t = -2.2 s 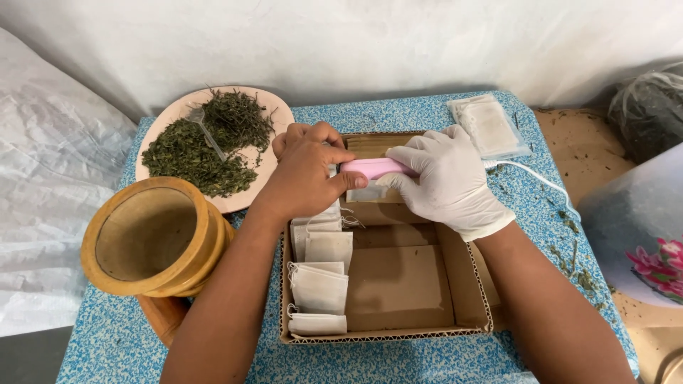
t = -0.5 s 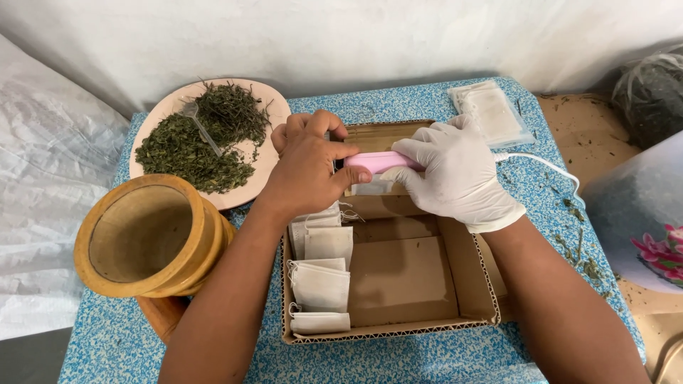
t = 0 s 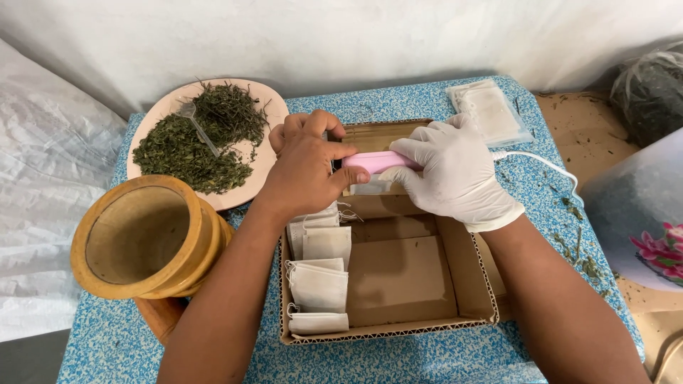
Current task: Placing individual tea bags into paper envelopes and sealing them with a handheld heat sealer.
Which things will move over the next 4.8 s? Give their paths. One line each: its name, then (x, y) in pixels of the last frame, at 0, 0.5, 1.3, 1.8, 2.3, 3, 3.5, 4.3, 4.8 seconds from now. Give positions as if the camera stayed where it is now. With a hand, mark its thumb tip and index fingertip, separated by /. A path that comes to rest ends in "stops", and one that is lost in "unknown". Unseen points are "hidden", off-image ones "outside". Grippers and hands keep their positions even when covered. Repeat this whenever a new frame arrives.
pink handheld heat sealer: (401, 162) (401, 161) (403, 148) (409, 145) (480, 153) (604, 219) (589, 249) (610, 247) (625, 261)
left hand: (372, 176)/(357, 162) (369, 175)/(355, 164) (372, 168)/(358, 112) (366, 161)/(360, 107) (408, 168)/(417, 103) (518, 200)/(540, 166) (497, 245)/(513, 191) (495, 204)/(497, 197) (470, 229)/(489, 190)
right hand: (381, 174)/(399, 160) (381, 173)/(397, 160) (383, 166)/(394, 130) (387, 161)/(398, 119) (443, 168)/(461, 120) (557, 226)/(587, 188) (546, 248)/(581, 241) (522, 249)/(547, 229) (486, 257)/(511, 218)

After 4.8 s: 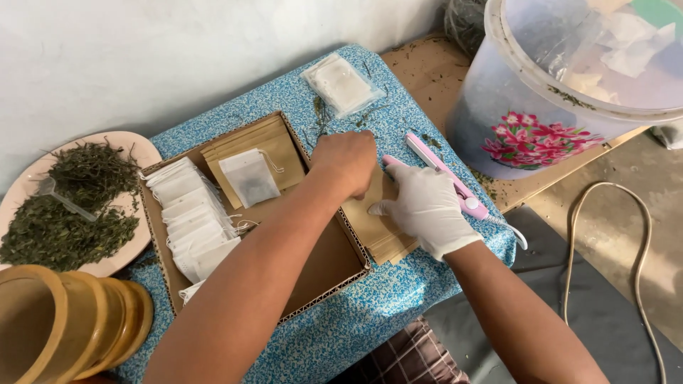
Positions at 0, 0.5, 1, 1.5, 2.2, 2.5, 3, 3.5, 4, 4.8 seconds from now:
brown paper envelope: (376, 213) (371, 206) (372, 175) (378, 190) (372, 185) (365, 183) (358, 179) (363, 174) (363, 155) (202, 166)
left hand: (356, 195)/(360, 155) (358, 194)/(359, 169) (351, 182)/(348, 155) (359, 188)/(358, 138) (370, 146)/(364, 122) (376, 136)/(371, 118) (361, 121)/(359, 123) (360, 133)/(359, 121) (352, 136)/(347, 109) (200, 170)/(177, 141)
right hand: (376, 213)/(387, 171) (366, 217)/(383, 192) (367, 192)/(381, 171) (377, 209)/(388, 175) (368, 206)/(373, 171) (366, 186)/(365, 157) (349, 176)/(345, 147) (365, 173)/(368, 150) (372, 159)/(373, 143) (242, 144)/(226, 116)

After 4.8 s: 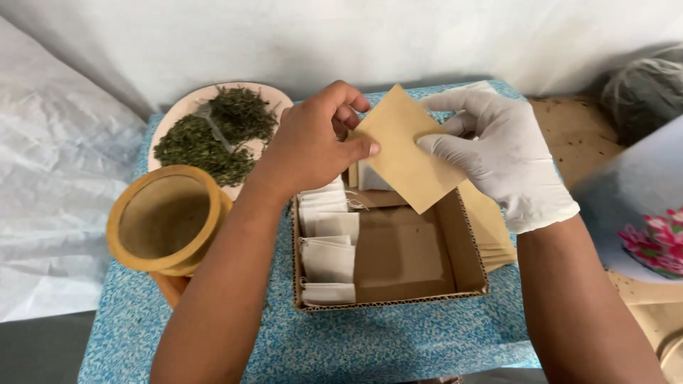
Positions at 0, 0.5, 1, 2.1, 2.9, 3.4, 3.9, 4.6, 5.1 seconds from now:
brown paper envelope: (410, 148) (376, 141) (366, 135) (372, 139) (370, 143) (365, 138) (360, 141) stops
left hand: (374, 149)/(364, 117) (355, 130)/(353, 107) (332, 129)/(328, 94) (371, 175)/(360, 96) (382, 159)/(402, 129) (379, 155)/(387, 116) (382, 171)/(385, 128) (373, 166)/(383, 132) (367, 166)/(380, 122)
right hand: (427, 141)/(421, 112) (384, 126)/(385, 99) (387, 133)/(385, 122) (388, 135)/(390, 135) (373, 143)/(382, 149) (387, 126)/(381, 138) (379, 155)/(378, 157) (384, 143)/(375, 113) (397, 146)/(372, 113)

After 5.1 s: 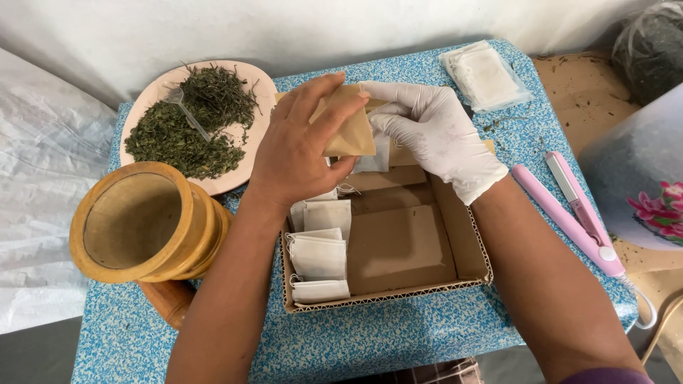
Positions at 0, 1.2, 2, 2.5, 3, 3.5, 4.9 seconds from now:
left hand: (352, 149)/(360, 98) (362, 149)/(355, 116) (352, 150)/(360, 114) (353, 155)/(363, 104) (363, 162)/(355, 92) (358, 155)/(349, 82) (363, 164)/(340, 80)
right hand: (382, 124)/(351, 87) (367, 126)/(361, 99) (380, 125)/(362, 94) (386, 130)/(364, 93) (383, 135)/(357, 92) (387, 123)/(379, 65) (374, 128)/(384, 43)

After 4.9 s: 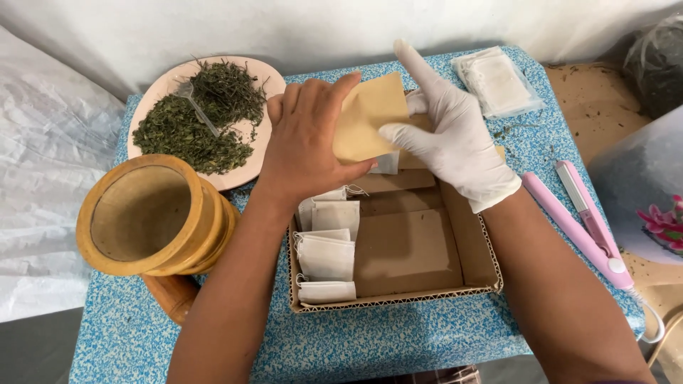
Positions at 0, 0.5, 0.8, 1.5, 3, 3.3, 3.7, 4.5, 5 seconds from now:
brown paper envelope: (366, 118) (372, 118) (364, 116) (357, 116) (349, 108) (355, 105) (354, 103) (368, 118) (366, 121)
white filled tea bag: (386, 163) (386, 163) (386, 163) (386, 163) (375, 161) (372, 161) (379, 161) (393, 122) hidden
left hand: (374, 166)/(356, 80) (378, 170)/(361, 83) (376, 159)/(351, 85) (376, 146)/(351, 72) (381, 122)/(339, 88) (381, 122)/(337, 86) (390, 138)/(328, 66) (367, 146)/(397, 94) (364, 154)/(380, 106)
right hand: (388, 130)/(402, 45) (382, 141)/(401, 41) (380, 140)/(405, 36) (418, 92)/(411, 68) (371, 164)/(377, 170) (374, 158)/(405, 165) (366, 177)/(370, 174) (388, 119)/(386, 87) (390, 120)/(401, 54)

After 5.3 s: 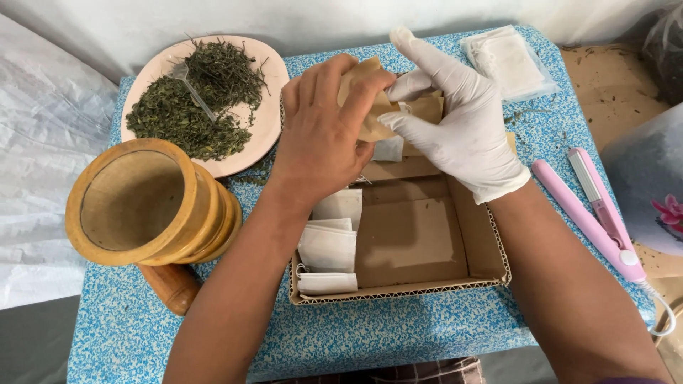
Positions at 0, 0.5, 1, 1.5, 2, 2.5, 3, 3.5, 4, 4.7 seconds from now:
brown paper envelope: (367, 101) (376, 92) (385, 99) (382, 104) (377, 100) (381, 98) (380, 101) (380, 105) (380, 107) (375, 98)
left hand: (365, 140)/(386, 82) (373, 141)/(374, 48) (386, 152)/(363, 71) (399, 163)/(366, 68) (380, 148)/(356, 70) (388, 156)/(355, 61) (389, 152)/(364, 76) (385, 156)/(362, 77) (384, 154)/(364, 79) (385, 144)/(357, 59)
right hand: (395, 114)/(400, 33) (383, 109)/(414, 14) (390, 119)/(412, 12) (392, 122)/(414, 8) (384, 131)/(399, 23) (399, 120)/(410, 16) (400, 115)/(411, 16) (391, 121)/(402, 23) (397, 130)/(397, 28) (388, 120)/(402, 20)

